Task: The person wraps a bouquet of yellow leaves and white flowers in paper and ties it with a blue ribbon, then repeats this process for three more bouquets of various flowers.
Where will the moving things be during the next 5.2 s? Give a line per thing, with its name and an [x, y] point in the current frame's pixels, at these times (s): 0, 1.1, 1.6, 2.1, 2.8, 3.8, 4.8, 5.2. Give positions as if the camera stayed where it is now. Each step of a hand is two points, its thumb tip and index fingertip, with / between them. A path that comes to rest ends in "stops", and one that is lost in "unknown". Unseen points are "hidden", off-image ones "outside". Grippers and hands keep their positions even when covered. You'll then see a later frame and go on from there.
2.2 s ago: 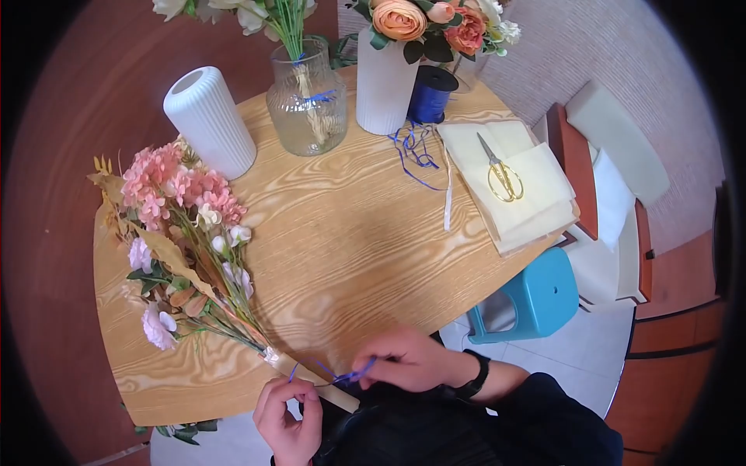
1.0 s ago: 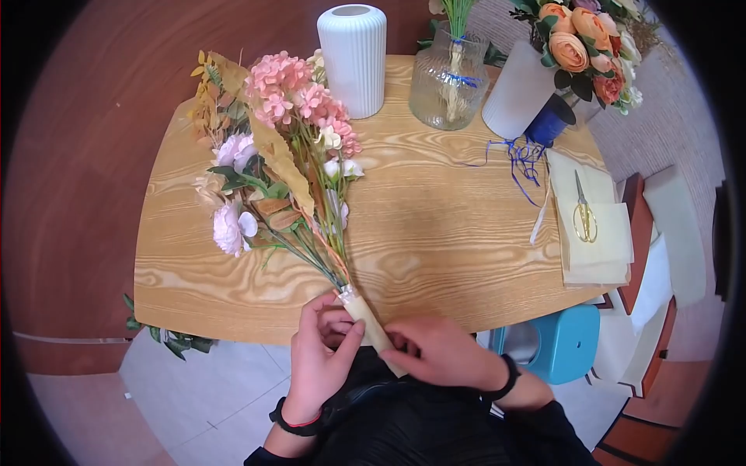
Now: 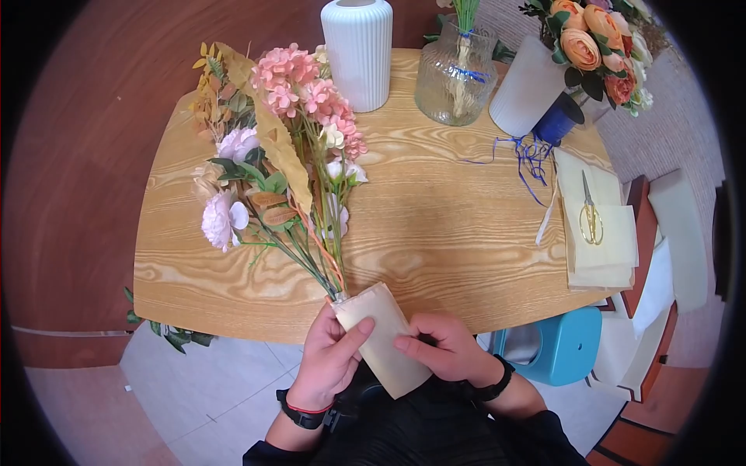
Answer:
cream wrapping paper: [382, 340] [370, 346] [372, 348] [373, 347] [375, 374] [379, 356] [379, 340] [382, 347]
left hand: [366, 321]/[362, 296] [361, 336]/[337, 297] [362, 351]/[364, 310] [344, 350]/[361, 314] [359, 343]/[363, 311] [348, 342]/[351, 330] [371, 338]/[373, 314] [371, 341]/[368, 302]
right hand: [398, 344]/[411, 349] [389, 361]/[385, 337] [386, 365]/[389, 320] [386, 365]/[374, 316] [406, 405]/[389, 377] [403, 371]/[399, 326] [405, 371]/[399, 336] [407, 360]/[401, 333]

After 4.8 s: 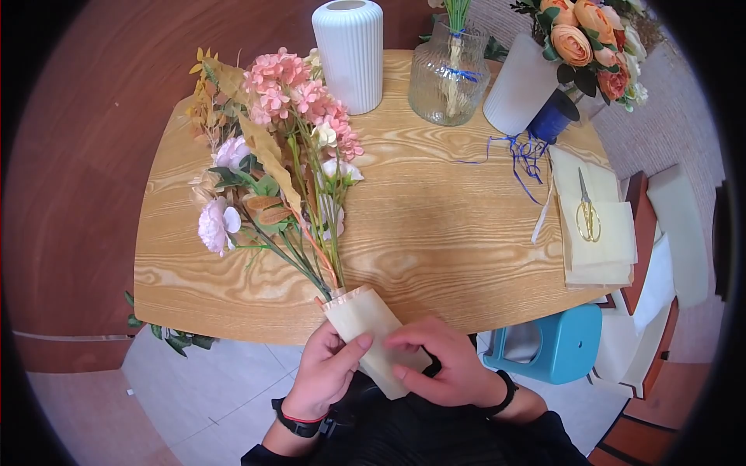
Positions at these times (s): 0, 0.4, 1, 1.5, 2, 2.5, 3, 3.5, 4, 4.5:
cream wrapping paper: [373, 339] [376, 346] [391, 362] [392, 406] [471, 413] [406, 368] [432, 363] [518, 344] [581, 342] [602, 348]
left hand: [365, 337]/[367, 313] [365, 340]/[362, 301] [341, 325]/[353, 305] [332, 328]/[344, 314] [346, 338]/[333, 307] [365, 367]/[314, 304] [427, 366]/[392, 311] [499, 361]/[474, 307] [582, 324]/[578, 293] [617, 322]/[614, 309]
right hand: [399, 370]/[392, 335] [400, 358]/[395, 332] [420, 396]/[439, 386] [452, 462]/[469, 440] [535, 417]/[537, 397] [458, 393]/[463, 379] [467, 419]/[457, 396] [519, 368]/[522, 354] [586, 374]/[575, 340] [615, 372]/[618, 338]

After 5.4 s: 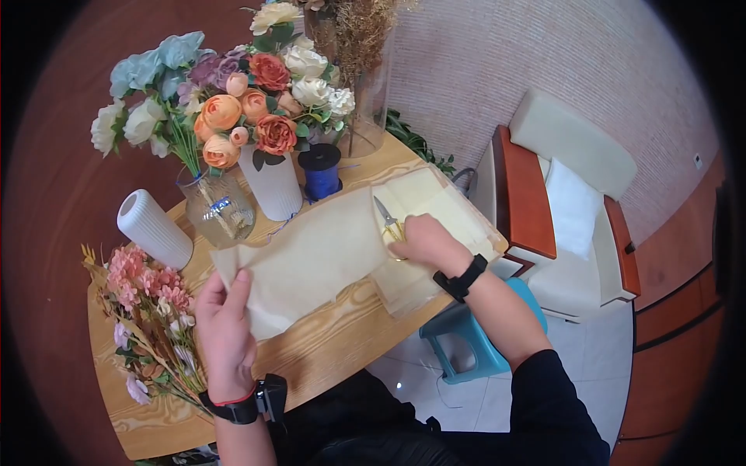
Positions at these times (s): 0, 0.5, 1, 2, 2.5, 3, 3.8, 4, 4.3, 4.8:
cream wrapping paper: [309, 259] [357, 199] [390, 234] [408, 236] stops
gold-handled scissors: [392, 228] [439, 216] [433, 207] [398, 235] stops
left hand: [241, 274]/[244, 259] [294, 225]/[299, 210] [350, 246]/[353, 236] [236, 406]/[210, 382] [216, 425]/[200, 406] [214, 415]/[203, 396] [215, 404]/[212, 391] stops
right hand: [399, 241]/[410, 233] [440, 227]/[447, 231] [434, 227]/[444, 212] [312, 358]/[310, 346] [225, 436]/[222, 415] [231, 433]/[228, 416] [230, 428]/[225, 412] [231, 426]/[224, 410] stops

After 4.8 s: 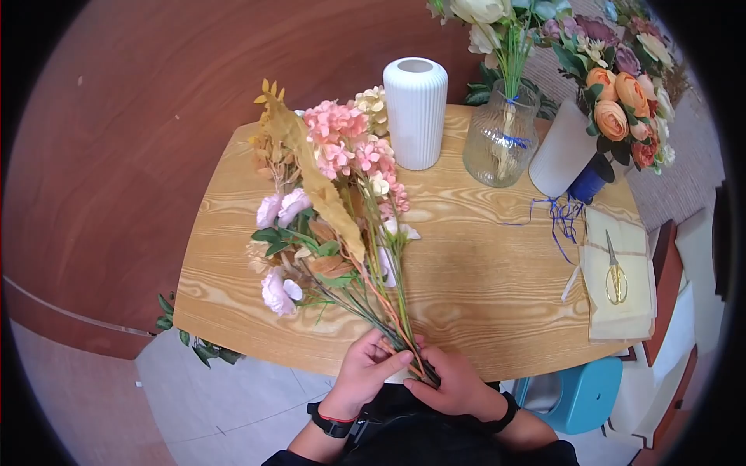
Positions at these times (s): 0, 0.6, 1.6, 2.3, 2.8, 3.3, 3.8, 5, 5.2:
pink flower and yellow leaf bouquet: [332, 216] [240, 174] [277, 161] [270, 157] [268, 155] stops
left hand: [408, 353]/[408, 331] [335, 346]/[347, 347] [269, 256]/[243, 220] [234, 250]/[226, 229] [250, 245]/[236, 219] [243, 271]/[228, 230] [237, 270]/[231, 229] [422, 226]/[424, 232] [410, 229]/[399, 247]
right hand: [408, 385]/[410, 351] [415, 397]/[417, 376] [423, 388]/[423, 382] unknown

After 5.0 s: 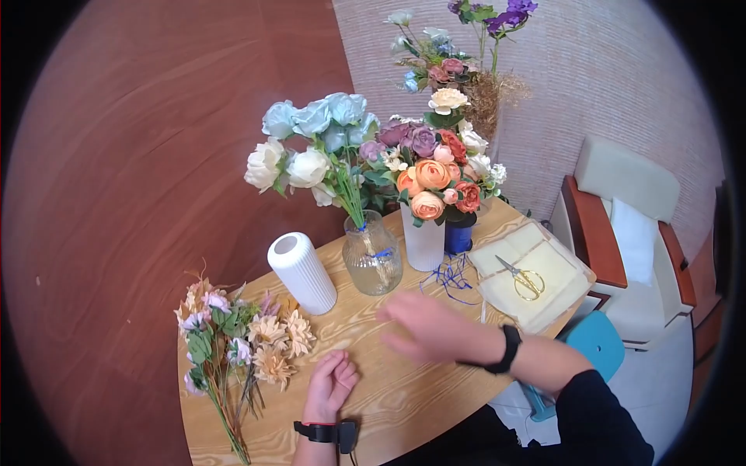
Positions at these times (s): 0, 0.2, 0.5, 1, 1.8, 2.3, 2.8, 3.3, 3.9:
blue and white rose bouquet: [321, 154] [321, 154] [322, 153] [316, 148] [280, 126] [353, 367] [293, 395] [308, 376] [302, 385]
left hand: [339, 354]/[343, 357] [335, 359]/[334, 374] [333, 358]/[328, 377] [325, 352]/[321, 372] [326, 357]/[322, 380] [394, 428]/[396, 424] [348, 431]/[340, 418] [367, 425]/[361, 414] [366, 435]/[359, 423]
right hand: [388, 339]/[386, 319] [353, 249]/[365, 222] [336, 218]/[367, 190] [343, 204]/[356, 194] [319, 243]/[326, 208] [409, 430]/[408, 404] [409, 455]/[402, 436] [399, 443]/[400, 432] [399, 458]/[409, 448]

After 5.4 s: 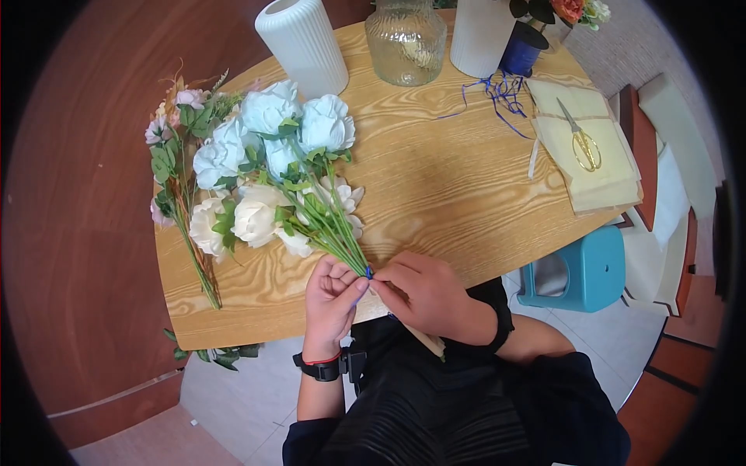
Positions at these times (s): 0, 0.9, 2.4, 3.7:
right hand: [378, 290]/[388, 282] [404, 261]/[410, 257] [406, 288]/[410, 281] [378, 285]/[381, 273]

